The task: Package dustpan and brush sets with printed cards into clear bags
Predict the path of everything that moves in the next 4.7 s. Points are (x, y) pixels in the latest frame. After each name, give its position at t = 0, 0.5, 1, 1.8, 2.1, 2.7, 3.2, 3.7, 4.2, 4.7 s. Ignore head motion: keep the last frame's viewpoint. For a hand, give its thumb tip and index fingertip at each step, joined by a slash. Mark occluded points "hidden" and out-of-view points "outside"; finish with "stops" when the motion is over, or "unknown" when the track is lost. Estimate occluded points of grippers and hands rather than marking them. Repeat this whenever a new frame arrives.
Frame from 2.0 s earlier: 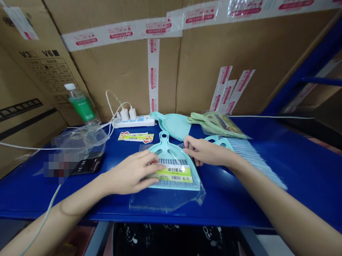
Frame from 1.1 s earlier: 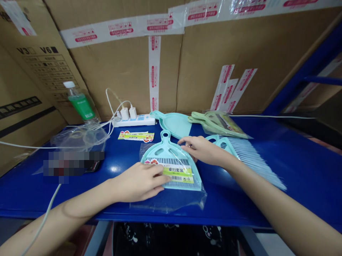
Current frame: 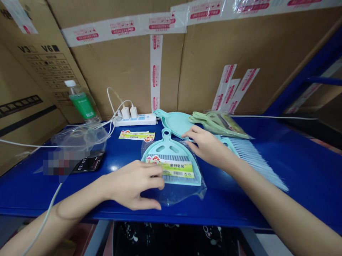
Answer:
left hand: (162, 208)/(158, 192) (146, 192)/(151, 198) (152, 177)/(149, 184) (152, 174)/(151, 173) (153, 171)/(149, 176) (152, 170)/(146, 177) (152, 167)/(147, 174) (143, 166)/(147, 163) (144, 167)/(166, 170) (145, 167)/(165, 168)
right hand: (186, 141)/(179, 140) (184, 179)/(180, 179) (194, 200)/(193, 191) (191, 176)/(189, 177) (187, 176)/(191, 179) (188, 175)/(191, 177) (189, 170)/(182, 168) (191, 169)/(182, 166) (197, 169)/(185, 165) (200, 168)/(189, 167)

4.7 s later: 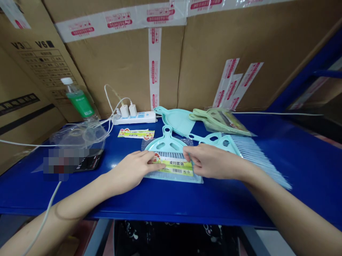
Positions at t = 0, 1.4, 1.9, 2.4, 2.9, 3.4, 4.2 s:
left hand: (145, 166)/(165, 167) (133, 161)/(147, 166) (134, 158)/(142, 166) (145, 159)/(141, 164) (147, 160)/(144, 164) (152, 169)/(161, 166) (151, 171)/(164, 168)
right hand: (201, 167)/(189, 165) (200, 162)/(188, 174) (201, 159)/(196, 172) (200, 163)/(200, 169) (193, 163)/(196, 167) (181, 167)/(176, 171) (179, 171)/(175, 177)

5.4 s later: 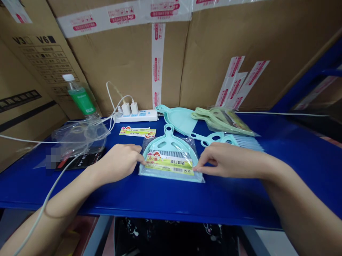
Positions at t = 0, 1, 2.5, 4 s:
left hand: (129, 160)/(146, 167) (154, 166)/(156, 165) (145, 163)/(157, 167) (146, 159)/(145, 162)
right hand: (197, 169)/(202, 177) (175, 162)/(188, 168) (186, 164)/(190, 166) (203, 165)/(197, 167)

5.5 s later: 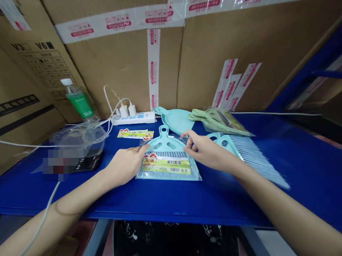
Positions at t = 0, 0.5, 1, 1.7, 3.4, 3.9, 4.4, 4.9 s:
light blue dustpan and brush set with card in clear bag: (167, 159) (165, 152) (166, 148) (170, 142) (219, 119) (219, 119) (217, 115) (218, 114)
left hand: (138, 158)/(146, 147) (146, 162)/(150, 152) (149, 166)/(154, 152) (145, 162)/(158, 150) (147, 162)/(155, 157) stops
right hand: (186, 147)/(179, 141) (179, 135)/(177, 126) (172, 150)/(168, 139) (177, 145)/(173, 131) (221, 117)/(219, 116) (214, 131)/(208, 114) (217, 118)/(207, 110) (218, 118)/(211, 109)

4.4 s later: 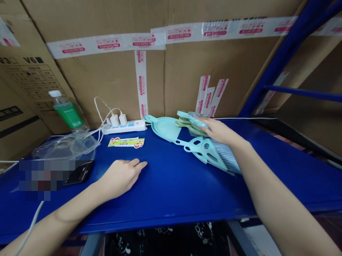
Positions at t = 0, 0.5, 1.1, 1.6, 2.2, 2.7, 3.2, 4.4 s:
light blue dustpan and brush set with card in clear bag: (199, 122) (200, 121) (202, 123) (205, 122) (210, 125) stops
left hand: (138, 170)/(146, 164) (138, 170)/(146, 164) (137, 171)/(146, 165) (138, 171)/(146, 166) (139, 171)/(146, 166) (141, 168)/(155, 161) (155, 154)/(164, 146) (163, 139)/(164, 141)
right hand: (198, 126)/(190, 118) (200, 125)/(194, 117) (198, 128)/(195, 120) (193, 131)/(190, 121) (185, 138)/(181, 131) (184, 143)/(181, 132) (183, 153)/(182, 141) (185, 146)/(187, 146)

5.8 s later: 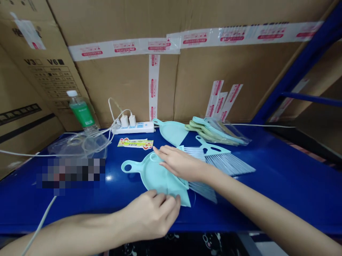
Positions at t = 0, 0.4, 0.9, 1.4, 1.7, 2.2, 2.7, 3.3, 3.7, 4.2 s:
light blue dustpan: (162, 178) (165, 179) (166, 178) (166, 177) (165, 177) (165, 177) (165, 177) (165, 178) (166, 178) (171, 179)
light blue hand brush: (184, 165) (164, 172) (165, 174) (165, 173) (163, 173) (163, 174) (162, 174) (162, 174) (162, 174) (169, 175)
left hand: (170, 207)/(178, 199) (176, 212)/(183, 206) (171, 208)/(172, 177) (167, 205)/(170, 174) (167, 205)/(168, 174) (172, 201)/(168, 200) (169, 196)/(165, 194) (154, 178)/(150, 182) (141, 167)/(137, 167) (144, 161)/(142, 171)
right hand: (158, 163)/(150, 151) (137, 171)/(131, 159) (185, 150)/(182, 147) (197, 153)/(187, 150) (175, 155)/(171, 150) (166, 169)/(157, 154) (162, 168)/(155, 154) (154, 183)/(148, 157) unknown

